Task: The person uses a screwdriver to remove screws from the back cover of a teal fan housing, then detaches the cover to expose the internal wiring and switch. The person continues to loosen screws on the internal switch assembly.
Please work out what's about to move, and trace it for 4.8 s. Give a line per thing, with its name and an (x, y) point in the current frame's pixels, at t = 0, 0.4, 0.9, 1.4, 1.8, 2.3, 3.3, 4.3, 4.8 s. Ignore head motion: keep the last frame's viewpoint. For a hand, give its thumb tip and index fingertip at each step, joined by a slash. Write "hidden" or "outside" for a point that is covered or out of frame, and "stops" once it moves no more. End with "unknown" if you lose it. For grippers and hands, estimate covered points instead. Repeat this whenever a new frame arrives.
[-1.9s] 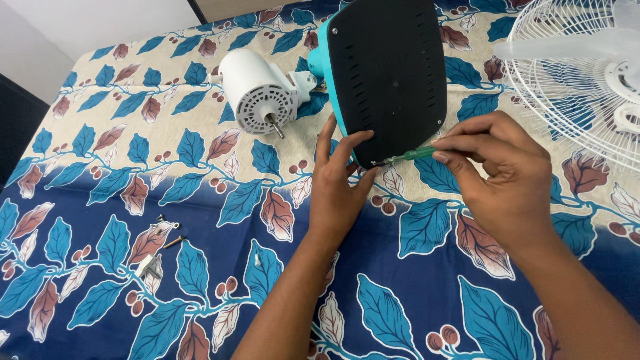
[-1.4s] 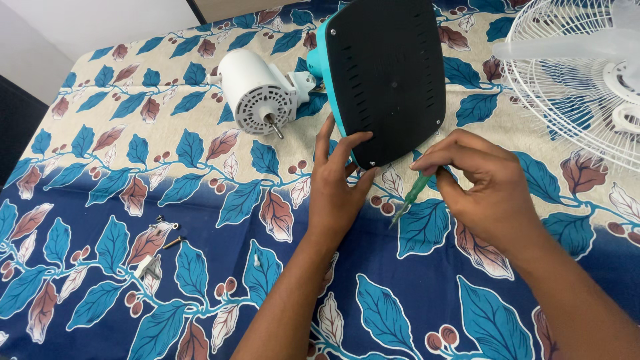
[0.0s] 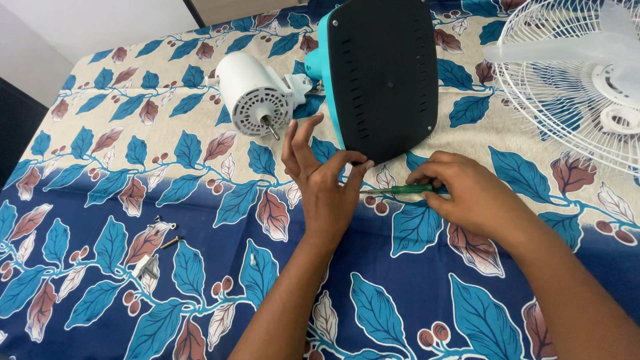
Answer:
teal fan body with black base cover and white motor: (381, 80) (381, 80) (381, 80) (381, 80) (381, 80) (381, 80) (374, 88) (344, 97) (341, 101)
green-handled screwdriver: (402, 189) (405, 177) (409, 171) (401, 166) (392, 191) (396, 200) (396, 200) (397, 197) (443, 160)
small silver screw: (367, 163) (366, 166) (366, 164) (307, 148) (286, 200) (397, 178) (464, 142) (472, 148) hidden
left hand: (371, 167)/(360, 165) (373, 173)/(359, 170) (372, 167)/(359, 165) (310, 149)/(300, 149) (289, 204)/(282, 193) (396, 181)/(379, 161) (355, 166)/(328, 152) (325, 153)/(286, 131) (336, 163)/(306, 139)
right hand: (426, 198)/(413, 182) (419, 180)/(411, 172) (420, 169)/(416, 161) (414, 164)/(408, 159) (404, 191)/(399, 182) (403, 190)/(395, 174) (462, 145)/(464, 140) (401, 206)/(404, 192) (438, 165)/(429, 158)

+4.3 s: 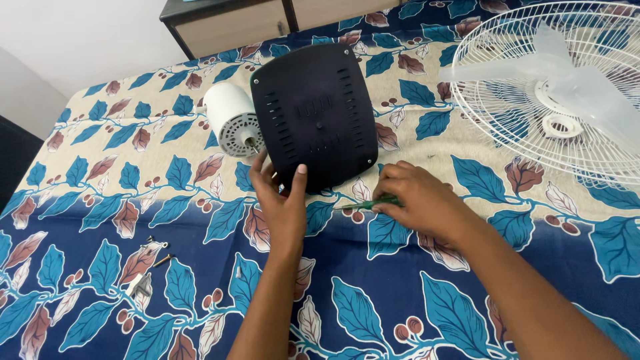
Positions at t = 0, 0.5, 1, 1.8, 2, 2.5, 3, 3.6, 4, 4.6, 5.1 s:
green-handled screwdriver: (370, 204) (406, 168) (405, 162) (397, 168) (390, 166) stops
left hand: (302, 168)/(265, 150) (314, 177)/(285, 156) (313, 176)/(281, 156) (315, 175)/(282, 156) (315, 174)/(281, 150) (315, 173)/(282, 149) (315, 174)/(282, 149) (315, 173)/(281, 149) (316, 172)/(282, 147) (319, 178)/(283, 138) (320, 179)/(284, 139)
right hand: (374, 213)/(376, 200) (402, 173)/(395, 167) (403, 163)/(395, 158) (391, 167)/(393, 165) (392, 166)/(393, 165) (395, 172)/(389, 160) (392, 172)/(391, 166) (388, 170)/(390, 167) (392, 175)/(383, 165) (394, 177)/(386, 164) (389, 171)/(389, 166)

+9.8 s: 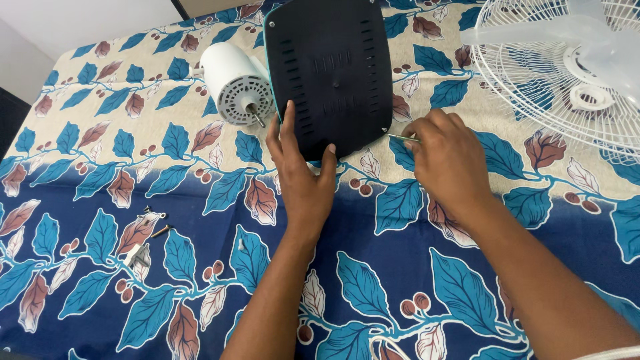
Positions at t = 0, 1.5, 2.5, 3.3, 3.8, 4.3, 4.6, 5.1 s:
teal fan body with black base cover and white motor: (329, 77) (324, 80) (333, 91) (342, 118) (352, 140) (363, 144) stops
green-handled screwdriver: (409, 139) (481, 117) (476, 112) (444, 107) (448, 102) (461, 97) (457, 83) (445, 68)
small silver screw: (384, 130) (455, 122) (457, 127) hidden hidden hidden hidden hidden
small silver screw: (372, 1) (372, 1) (372, 1) (372, 1) (372, 1) (372, 1) (372, 1) (391, 63)
left hand: (329, 149)/(290, 104) (323, 146)/(283, 106) (316, 139)/(276, 117) (305, 135)/(260, 101) (330, 151)/(273, 97) (366, 106)/(356, 46) (392, 103)/(365, 76) (394, 100)/(367, 68)
right hand: (407, 145)/(408, 137) (456, 123)/(462, 119) (461, 110)/(463, 113) (437, 114)/(432, 93) (442, 112)/(440, 87) (446, 98)/(440, 73) (444, 89)/(434, 66) (428, 78)/(433, 66)

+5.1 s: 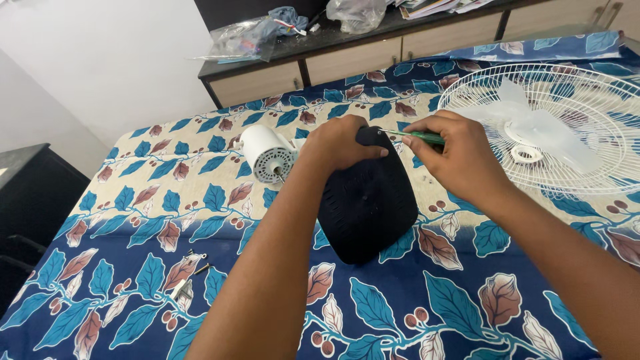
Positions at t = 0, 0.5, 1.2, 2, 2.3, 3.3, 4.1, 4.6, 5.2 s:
green-handled screwdriver: (416, 135) (416, 139) (412, 137) (396, 134) (393, 135) hidden (390, 131) stops

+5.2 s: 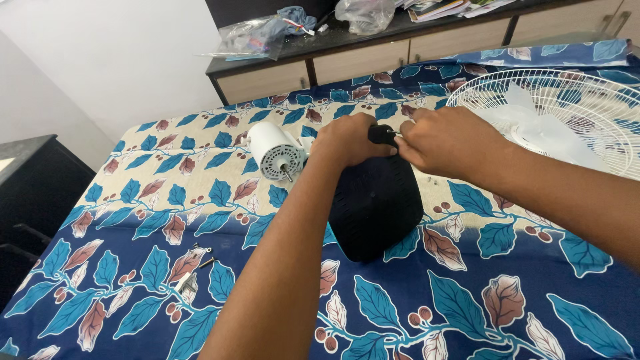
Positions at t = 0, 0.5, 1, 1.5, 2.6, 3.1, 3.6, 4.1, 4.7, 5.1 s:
green-handled screwdriver: (400, 134) (404, 132) (405, 132) (403, 132) (424, 130) (424, 131) (406, 134) (408, 134) (404, 132) (401, 132)
right hand: (409, 142)/(421, 140) (432, 150)/(426, 139) (418, 141)/(428, 140) (423, 143)/(419, 132) (417, 133)/(419, 127) (417, 136)/(417, 129) (409, 140)/(420, 137) (413, 142)/(419, 136) (406, 142)/(417, 131) (413, 138)/(413, 135)

